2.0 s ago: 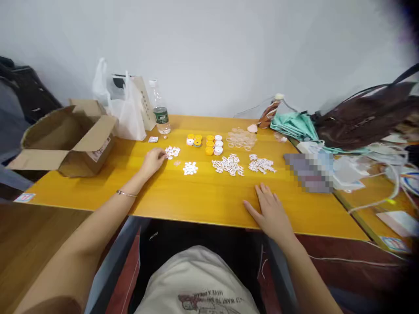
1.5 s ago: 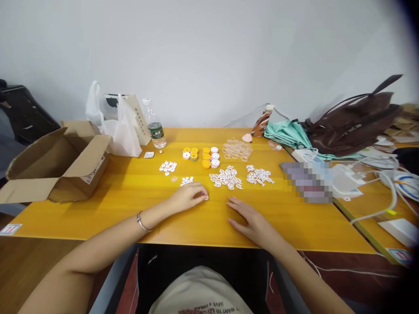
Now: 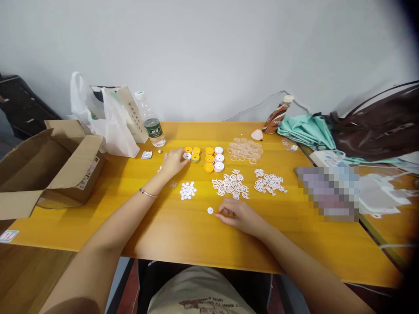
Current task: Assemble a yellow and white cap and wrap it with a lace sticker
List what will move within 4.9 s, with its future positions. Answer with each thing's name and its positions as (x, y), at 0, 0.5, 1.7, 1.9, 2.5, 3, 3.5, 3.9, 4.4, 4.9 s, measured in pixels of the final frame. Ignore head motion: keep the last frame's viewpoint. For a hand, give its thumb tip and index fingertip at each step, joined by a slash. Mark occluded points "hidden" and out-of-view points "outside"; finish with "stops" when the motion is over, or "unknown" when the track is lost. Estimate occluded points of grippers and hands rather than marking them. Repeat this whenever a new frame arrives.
white round cap: (187, 156) (206, 191) (209, 208) (210, 208) (209, 208) (209, 207) stops
left hand: (189, 158)/(187, 154) (205, 195)/(208, 185) (185, 186)/(186, 182) (171, 182)/(171, 183) (170, 184)/(172, 186) (174, 182)/(175, 183) (200, 207)/(202, 206) (203, 208)/(207, 208) (204, 215)/(209, 215) (208, 209)/(212, 202)
right hand: (218, 214)/(221, 215) (219, 214)/(219, 211) (214, 213)/(213, 207) (214, 214)/(213, 207) (215, 213)/(213, 207) (215, 213)/(214, 204) (210, 212)/(210, 203) (216, 208)/(214, 201) (212, 207)/(215, 212) (213, 204)/(215, 209)

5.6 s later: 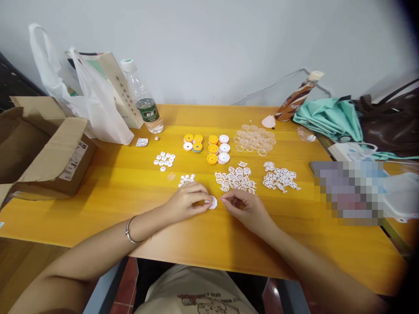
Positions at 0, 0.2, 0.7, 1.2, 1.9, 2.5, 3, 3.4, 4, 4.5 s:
small white round insert: hidden hidden hidden hidden hidden hidden hidden (187, 182) (189, 188) (198, 198)
left hand: (210, 204)/(213, 201) (210, 204)/(214, 201) (211, 204)/(214, 202) (203, 207)/(210, 202) (202, 210)/(211, 203) (201, 211)/(210, 204) (200, 209)/(210, 202) (186, 184)/(191, 180) (187, 190)/(192, 187) (197, 197)/(199, 198)
right hand: (222, 200)/(221, 203) (222, 204)/(220, 204) (220, 206)/(218, 206) (218, 210)/(215, 206) (217, 208)/(212, 203) (219, 210)/(211, 206) (219, 210)/(211, 206) (217, 209)/(212, 200) (216, 208)/(212, 199) (214, 207)/(210, 198)

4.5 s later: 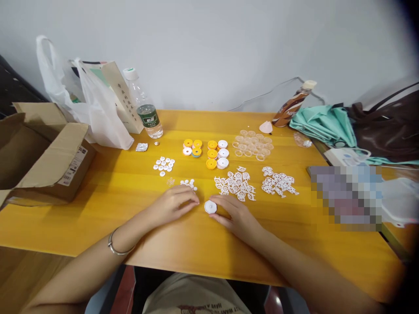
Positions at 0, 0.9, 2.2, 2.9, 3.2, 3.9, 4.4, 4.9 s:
small white round insert: (198, 203) (208, 206) hidden hidden hidden hidden hidden hidden
small white round insert: hidden hidden (177, 199) (178, 199) (211, 221) (212, 212) hidden hidden
left hand: (196, 202)/(199, 204) (203, 211)/(209, 207) (178, 185)/(184, 188) (178, 199)/(179, 202) (207, 223)/(211, 222) (210, 216)/(210, 203) stops
right hand: (213, 213)/(209, 203) (212, 214)/(209, 205) (216, 213)/(211, 207) (220, 212)/(214, 208) (217, 225)/(211, 220) (219, 213)/(214, 214) (220, 218)/(212, 216) (219, 217)/(213, 218)

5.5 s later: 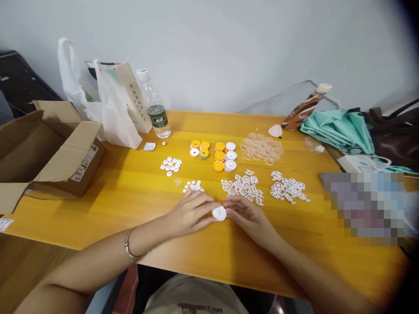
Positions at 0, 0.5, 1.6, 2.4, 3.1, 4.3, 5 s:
white round cap: (219, 213) (220, 209) (230, 203) (229, 208) (226, 215) (221, 221) hidden
yellow round cap: (219, 166) (219, 166) (218, 192) (223, 203) (224, 208) (219, 213) (213, 221)
left hand: (215, 219)/(222, 205) (213, 214)/(220, 201) (213, 194)/(221, 182) (225, 213)/(229, 198) (223, 215)/(230, 202) (217, 219)/(231, 208) (210, 226)/(219, 224)
right hand: (228, 210)/(225, 202) (225, 217)/(220, 200) (231, 211)/(227, 192) (227, 214)/(225, 195) (227, 215)/(226, 202) (229, 218)/(229, 205) (260, 187)/(261, 185)

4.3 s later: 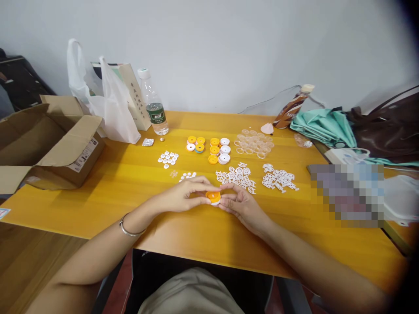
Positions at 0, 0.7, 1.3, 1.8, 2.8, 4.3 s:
yellow round cap: (213, 197) (208, 207) stops
white lace piece: (268, 167) (266, 167) (266, 166) (222, 188) (203, 186) (204, 181)
white lace piece: hidden hidden hidden hidden (226, 185) (217, 180)
left hand: (210, 201)/(224, 191) (204, 211)/(214, 209) (208, 216)/(216, 207) (212, 196)/(218, 184) (197, 186)/(197, 184) (201, 185)/(201, 184)
right hand: (221, 200)/(222, 190) (251, 172)/(252, 172) (268, 165)/(264, 166) (222, 188)/(223, 191) (226, 192)/(227, 191) (219, 184)/(215, 175)

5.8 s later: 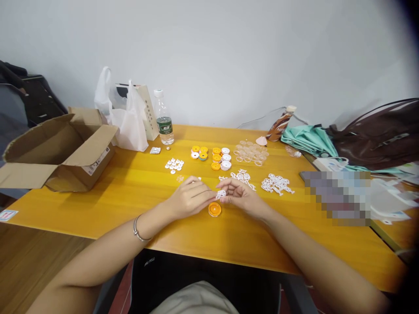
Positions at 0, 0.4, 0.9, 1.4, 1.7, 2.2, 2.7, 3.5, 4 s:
white lace piece: (221, 194) (221, 193) (219, 182) (238, 172) (237, 172) (234, 172) (222, 188) (218, 189) (217, 190)
white lace piece: (222, 195) (222, 194) (220, 183) (239, 173) (238, 173) (235, 173) (222, 189) (218, 190) (218, 191)
white lace piece: hidden hidden hidden hidden (223, 178) (217, 174) (210, 181) (216, 187) (215, 188)
left hand: (213, 198)/(215, 195) (215, 199)/(215, 195) (215, 196)/(222, 190) (211, 187)/(218, 182) (220, 179)/(225, 179) (217, 175)/(213, 177) (209, 179)/(202, 179) (214, 188)/(221, 184) (214, 189)/(219, 186)
right hand: (221, 199)/(219, 189) (220, 198)/(221, 193) (222, 187)/(219, 178) (237, 174)/(239, 166) (240, 174)/(245, 174) (235, 178)/(238, 177) (223, 195)/(227, 192) (220, 194)/(227, 185) (219, 194)/(226, 185)

